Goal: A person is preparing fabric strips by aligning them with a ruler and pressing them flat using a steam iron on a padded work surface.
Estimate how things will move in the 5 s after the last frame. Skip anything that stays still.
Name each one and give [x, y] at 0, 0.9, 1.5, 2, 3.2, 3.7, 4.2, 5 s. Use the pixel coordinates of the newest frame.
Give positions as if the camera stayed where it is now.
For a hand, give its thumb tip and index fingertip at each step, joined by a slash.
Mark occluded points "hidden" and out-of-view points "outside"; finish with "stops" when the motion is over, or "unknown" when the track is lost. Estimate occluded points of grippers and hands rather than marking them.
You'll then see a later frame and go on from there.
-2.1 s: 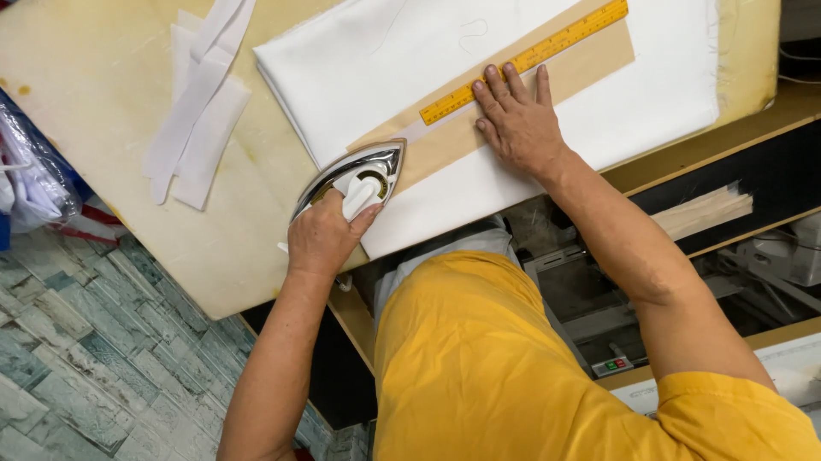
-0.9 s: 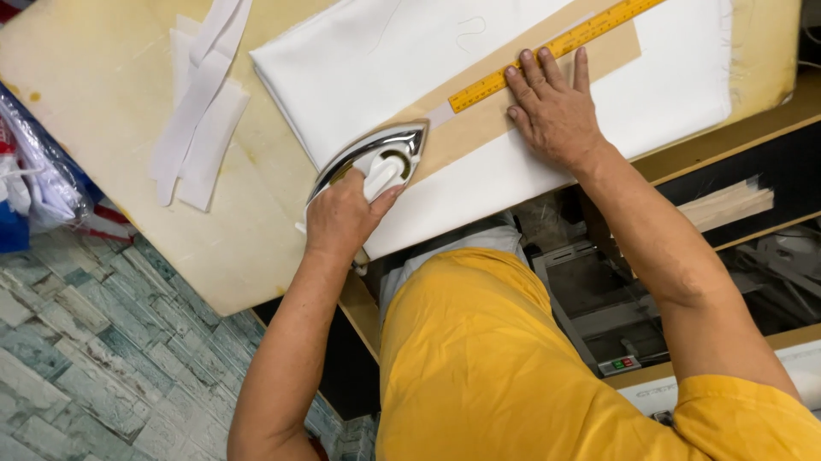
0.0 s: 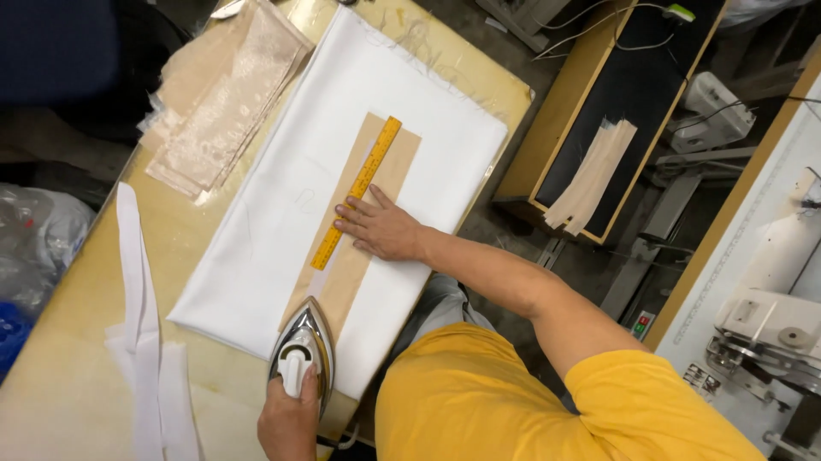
chrome iron with white handle: [300, 360] [306, 319] [289, 360] [289, 364] [294, 323] [289, 349] [284, 392] [282, 408]
yellow ruler: [357, 193] [366, 172] [356, 186] [352, 200] [365, 175] [360, 180] [331, 233] [325, 245]
left hand: [313, 372]/[291, 392] [327, 328]/[298, 344] [312, 369]/[289, 394] [314, 369]/[290, 392] [324, 322]/[296, 347] [319, 350]/[295, 378] [311, 392]/[290, 418] [308, 408]/[292, 435]
right hand: [354, 245]/[334, 222] [361, 224]/[344, 202] [351, 240]/[333, 212] [351, 253]/[328, 228] [362, 227]/[343, 204] [360, 230]/[340, 206] [334, 286]/[312, 263] [327, 298]/[305, 276]

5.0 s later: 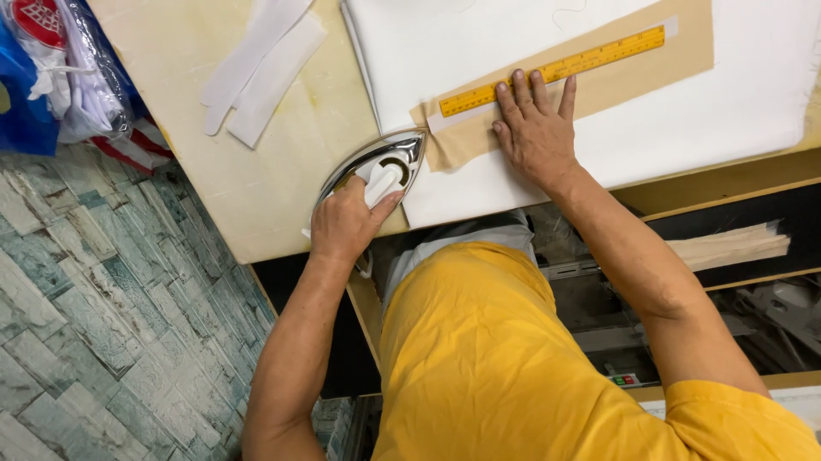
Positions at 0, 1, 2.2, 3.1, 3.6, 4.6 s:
chrome iron with white handle: [375, 175] [450, 126] [393, 169] [302, 134] [294, 205] [287, 218]
yellow ruler: [553, 72] [690, 27] [564, 67] [556, 86] [548, 96] [560, 99]
left hand: [398, 197]/[359, 204] [478, 156]/[433, 144] [418, 191]/[376, 196] [296, 189]/[273, 182] [305, 240]/[302, 233] [399, 260]/[390, 248]
right hand: [495, 124]/[499, 82] [605, 88]/[611, 45] [504, 124]/[508, 81] [500, 131]/[504, 89] [491, 145]/[494, 104] [524, 94]/[528, 92]

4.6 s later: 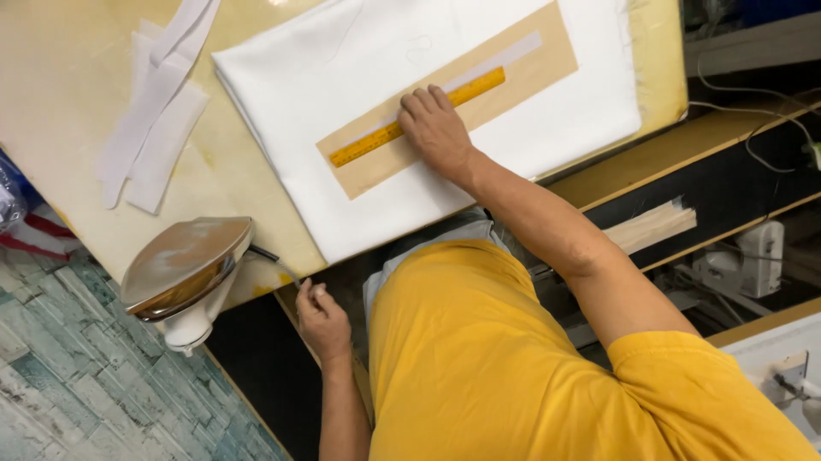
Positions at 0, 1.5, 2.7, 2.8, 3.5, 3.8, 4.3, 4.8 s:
yellow ruler: [418, 118] [627, 2] [602, 49] stops
beige fabric strip with white interfacing: [452, 100] [465, 92] [473, 88] [470, 89] [469, 92] [470, 93] [473, 101] [476, 96]
left hand: [318, 292]/[309, 282] [360, 174]/[357, 192] [363, 174]/[346, 152] [360, 175]/[353, 163] [360, 172]/[365, 167] [360, 172]/[365, 172] [358, 177]/[367, 171] [391, 197]/[371, 174]
right hand: [401, 119]/[404, 116] [618, 67]/[623, 51] [386, 130]/[386, 129] [397, 134]/[391, 135] [392, 149]/[391, 152] [389, 152]/[393, 155] [393, 167]/[382, 158] [392, 193]/[379, 166]

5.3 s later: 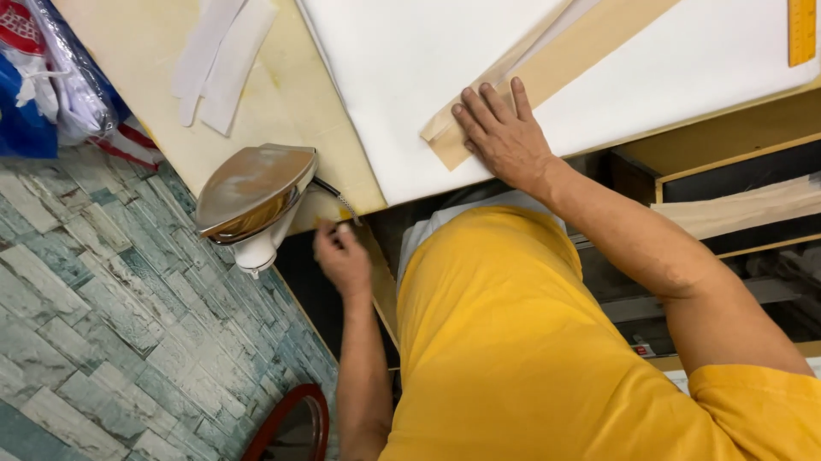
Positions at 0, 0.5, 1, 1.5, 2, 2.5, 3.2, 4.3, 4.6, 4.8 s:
chrome iron with white handle: [255, 200] [254, 181] [395, 124] [395, 121] [397, 126] [400, 126] [402, 122] [423, 111] [424, 102] [428, 101]
left hand: [341, 228]/[328, 221] [265, 207]/[229, 195] [395, 139]/[369, 153] [407, 143]/[364, 142] [410, 149]/[365, 151] [413, 151]/[369, 151] [418, 146]/[373, 149] [439, 136]/[391, 140] [442, 124]/[393, 134] [444, 125]/[396, 129]
right hand: [465, 141]/[455, 106] [471, 147]/[458, 109] [469, 148]/[458, 111] [469, 147]/[461, 112] [468, 145]/[465, 110] [515, 73]/[493, 60] [502, 83]/[489, 76] [525, 52]/[511, 48] [528, 57]/[517, 53] [530, 56]/[520, 52]

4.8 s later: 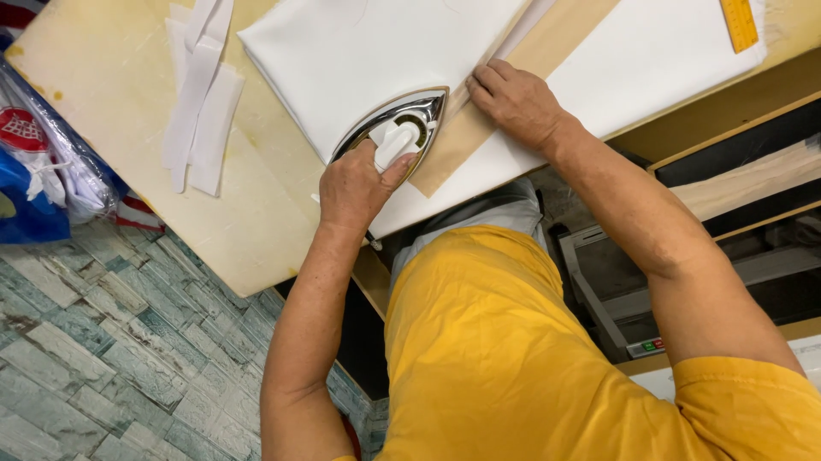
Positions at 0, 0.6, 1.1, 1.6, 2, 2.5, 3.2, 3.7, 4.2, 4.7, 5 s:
chrome iron with white handle: [394, 138] [405, 126] [411, 127] [412, 120] [419, 112] [421, 112] [429, 98] [435, 95] [441, 89] [448, 78] [448, 79]
beige fabric strip with white interfacing: [509, 73] [514, 69] [516, 68] [517, 65] [519, 64] [519, 62] [521, 61] [522, 58] stops
left hand: [411, 159]/[369, 168] [422, 149]/[377, 158] [429, 148]/[381, 160] [430, 141]/[385, 152] [437, 133]/[390, 144] [438, 133]/[393, 145] [448, 118]/[400, 133] [453, 118]/[402, 131] [457, 114]/[407, 125] [464, 102]/[412, 117] [465, 103]/[413, 117]
right hand: [483, 82]/[472, 80] [485, 81]/[474, 77] [498, 58]/[491, 63] [500, 63]/[490, 61] [502, 62]/[490, 60] [513, 42]/[501, 45] [516, 46]/[506, 43] [532, 21]/[507, 19] [533, 23]/[521, 23] [532, 24]/[523, 22] [541, 7]/[526, 2]

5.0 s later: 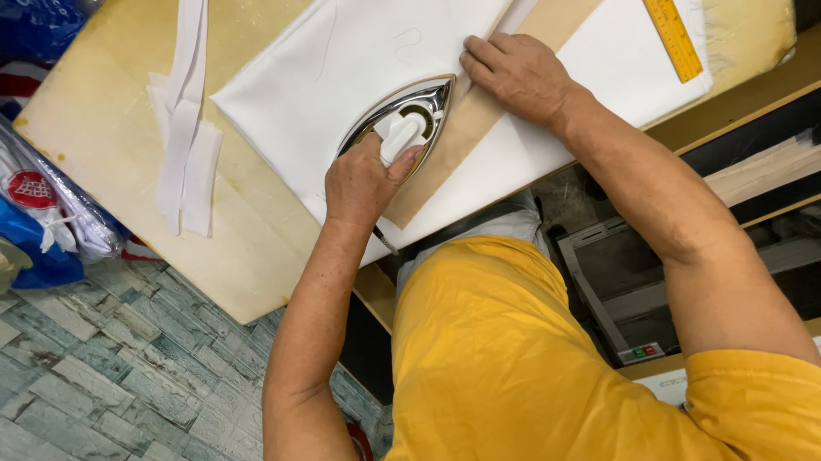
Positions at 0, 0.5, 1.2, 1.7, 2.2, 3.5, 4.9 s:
chrome iron with white handle: [402, 129] [402, 123] [413, 112] [414, 111] [419, 94] [432, 81] [443, 73]
beige fabric strip with white interfacing: [477, 96] [475, 95] [480, 89] [480, 90] [483, 84] [497, 70] [503, 67]
left hand: [418, 152]/[373, 165] [420, 144]/[375, 161] [430, 133]/[382, 147] [432, 134]/[383, 145] [436, 116]/[387, 133] [450, 106]/[397, 121] [461, 95]/[410, 113]
right hand: [484, 57]/[468, 55] [489, 56]/[477, 58] [491, 55]/[484, 55] [501, 37]/[490, 42] [504, 39]/[495, 38] [523, 17]/[513, 16] outside

